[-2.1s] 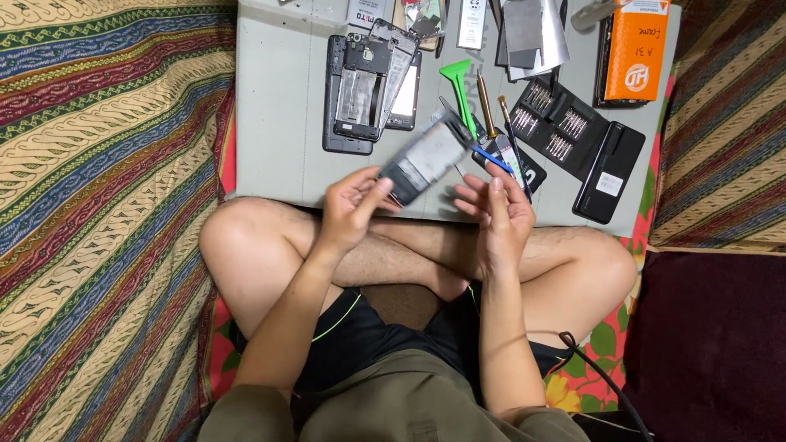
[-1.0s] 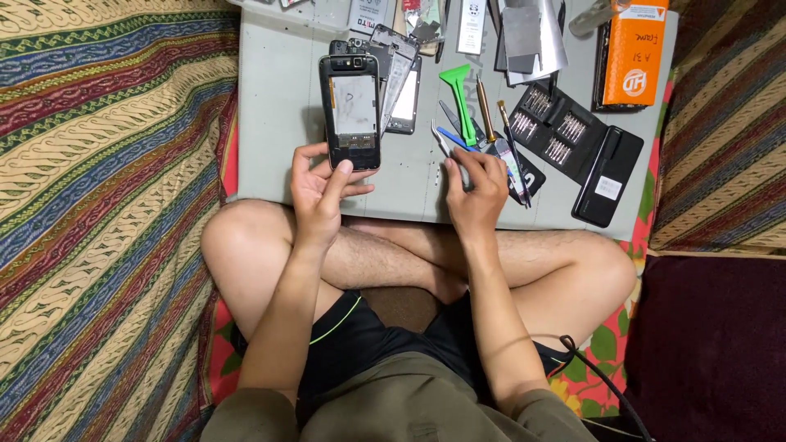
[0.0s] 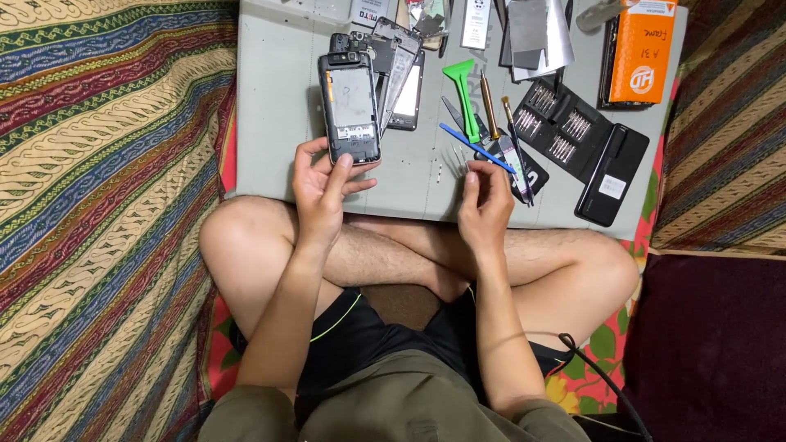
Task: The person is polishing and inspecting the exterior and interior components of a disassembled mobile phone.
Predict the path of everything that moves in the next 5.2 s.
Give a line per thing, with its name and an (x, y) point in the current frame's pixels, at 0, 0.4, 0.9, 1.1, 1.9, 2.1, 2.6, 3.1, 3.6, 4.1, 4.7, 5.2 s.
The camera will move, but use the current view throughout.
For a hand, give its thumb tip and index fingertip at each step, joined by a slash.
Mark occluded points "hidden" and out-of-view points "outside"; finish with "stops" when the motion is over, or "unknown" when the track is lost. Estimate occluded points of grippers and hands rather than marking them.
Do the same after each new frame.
black phone with open back: (350, 109) (343, 106) (346, 106) (351, 107) (367, 114) stops
metal tweezers: (462, 171) (452, 176) (454, 174) (460, 174) (459, 163) (459, 163) (462, 161) (462, 161) (454, 156) stops
left hand: (343, 157)/(328, 140) (343, 157)/(327, 141) (344, 158)/(327, 142) (349, 160)/(332, 143) (356, 164)/(342, 144) stops
right hand: (472, 173)/(467, 166) (455, 177)/(456, 173) (454, 177)/(456, 174) (458, 176)/(462, 172) (462, 163)/(463, 158) (463, 163)/(464, 158) (467, 160)/(465, 155) (467, 160)/(466, 156) (461, 156)/(457, 154) (461, 151)/(453, 150) (462, 151)/(456, 150) (469, 147)/(459, 148)

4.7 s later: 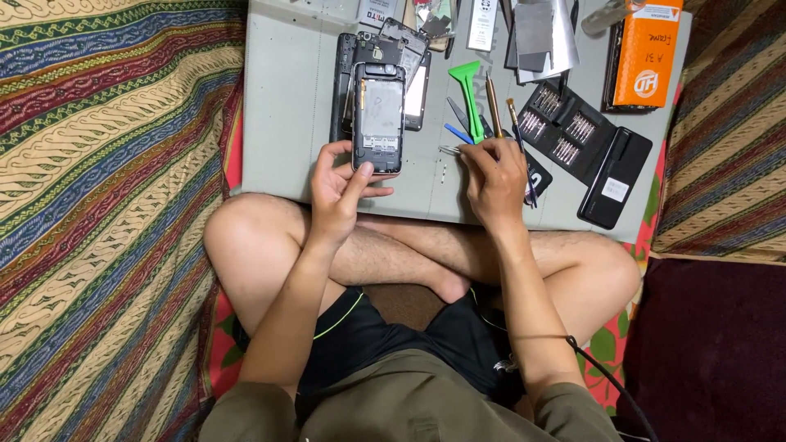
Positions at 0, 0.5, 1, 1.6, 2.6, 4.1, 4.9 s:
metal tweezers: (457, 152) (457, 152) (456, 150) (490, 164) (479, 184) stops
gold precision screwdriver: (493, 104) (493, 104) (493, 104) (493, 104) (493, 104) (421, 191) (423, 195)
right hand: (466, 152)/(460, 151) (472, 148)/(462, 149) (476, 144)/(460, 145) (495, 167)/(494, 160) (517, 148)/(521, 143) (424, 203)/(424, 192) (427, 208)/(427, 196)

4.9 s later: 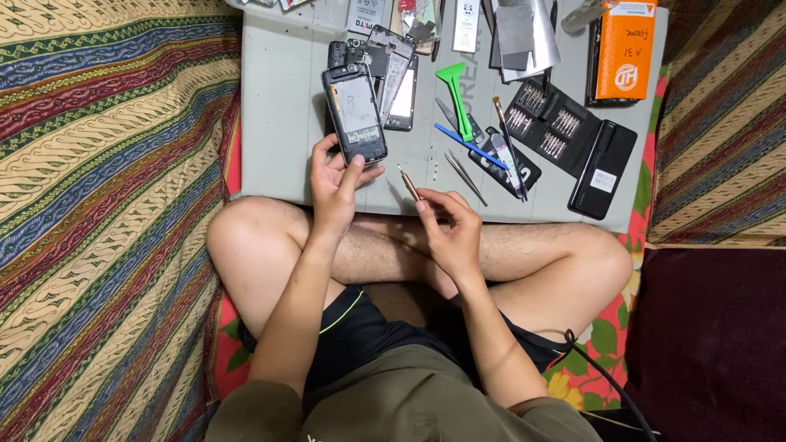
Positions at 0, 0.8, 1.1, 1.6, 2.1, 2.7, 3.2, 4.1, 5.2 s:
black phone with open back: (355, 114) (362, 117) (362, 117) (364, 117) (366, 118) (375, 121) (381, 125) (373, 123) (389, 143)
left hand: (358, 156)/(339, 135) (362, 161)/(344, 137) (362, 161)/(344, 136) (363, 162)/(345, 137) (363, 162)/(347, 138) (364, 164)/(350, 140) (367, 166)/(356, 142) (367, 166)/(351, 141) (396, 171)/(394, 156)
right hand: (418, 204)/(417, 191) (408, 202)/(408, 188) (410, 201)/(409, 188) (411, 200)/(411, 188) (413, 197)/(411, 186) (416, 195)/(413, 186) (419, 195)/(415, 182) (424, 195)/(419, 184) (433, 193)/(427, 185)

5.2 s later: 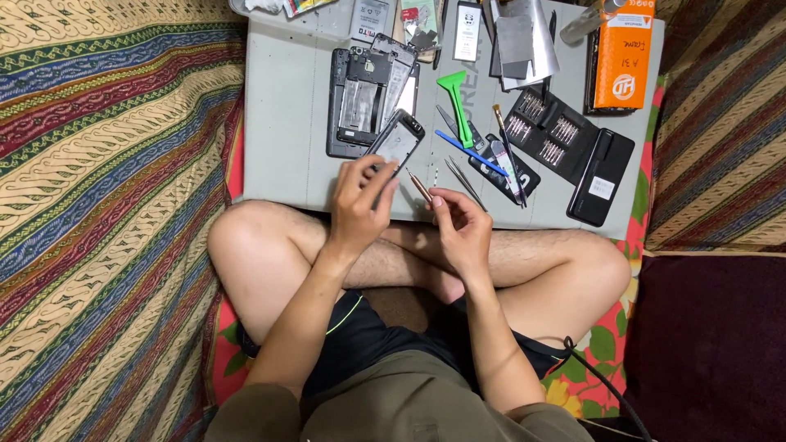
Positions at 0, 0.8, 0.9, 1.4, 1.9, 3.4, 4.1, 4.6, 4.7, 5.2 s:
black phone with open back: (392, 150) (388, 149) (389, 149) (389, 144) (389, 144) (392, 154) (357, 127) (380, 140) (383, 143) (375, 142)
gold precision screwdriver: (425, 193) (426, 202) (426, 203) (510, 193) (525, 198) (494, 205) (478, 199) (451, 204) (450, 204) (443, 193)
left hand: (399, 177)/(398, 162) (417, 193)/(420, 193) (417, 192)/(419, 193) (429, 166)/(431, 169) (440, 157)/(446, 158) (377, 169)/(369, 166) (355, 156)/(348, 156) (388, 175)/(376, 165) (386, 176)/(367, 157) (382, 174)/(385, 156)
right hand: (435, 199)/(430, 191) (432, 205)/(426, 198) (432, 206)/(426, 199) (522, 203)/(517, 194) (537, 205)/(535, 195) (495, 205)/(495, 197) (486, 196)/(478, 191) (445, 204)/(445, 195) (446, 204)/(445, 194) (444, 195)/(442, 183)

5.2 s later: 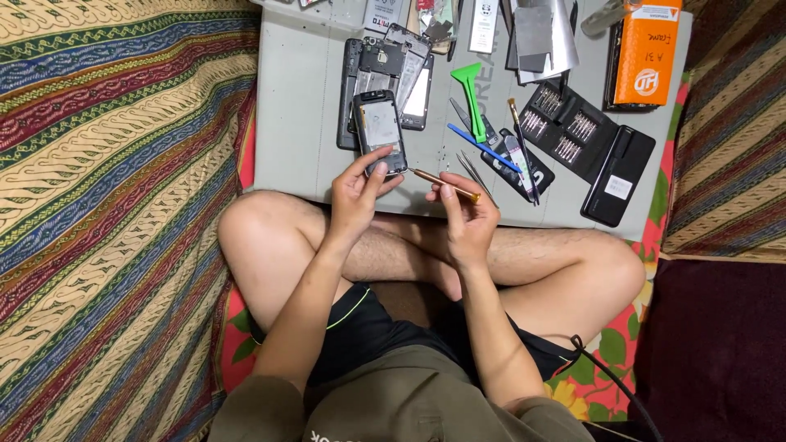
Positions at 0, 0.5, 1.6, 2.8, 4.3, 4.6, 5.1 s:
black phone with open back: (379, 133) (382, 132) (389, 130) (397, 136) (401, 133) (405, 135) (399, 136)
left hand: (384, 165)/(388, 147) (393, 167)/(394, 157) (393, 169)/(399, 165) (404, 177)/(405, 169) (403, 179)/(407, 173) (405, 181)/(410, 177) (403, 178)/(406, 166)

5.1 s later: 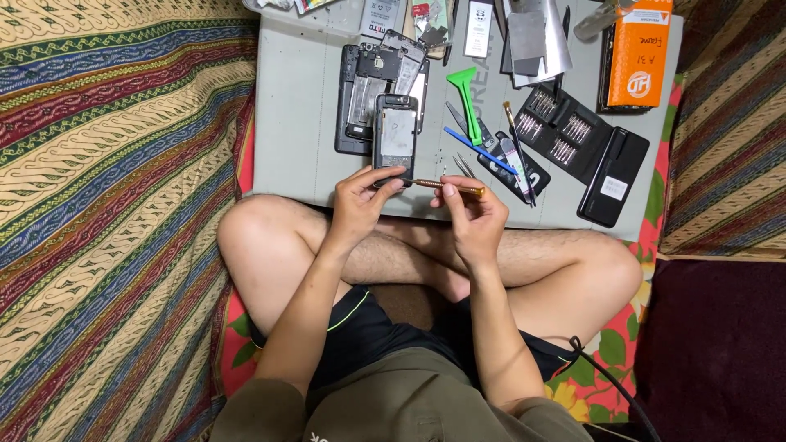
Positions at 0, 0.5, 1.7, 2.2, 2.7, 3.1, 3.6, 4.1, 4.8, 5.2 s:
gold precision screwdriver: (448, 187) (443, 190) (441, 191) (436, 194) (436, 198) (434, 203) (432, 200) stops
right hand: (447, 187)/(444, 180) (440, 188)/(439, 181) (434, 189)/(433, 181) (428, 190)/(432, 186) (424, 193)/(435, 191) (421, 195)/(441, 179) (417, 194)/(432, 190) stops

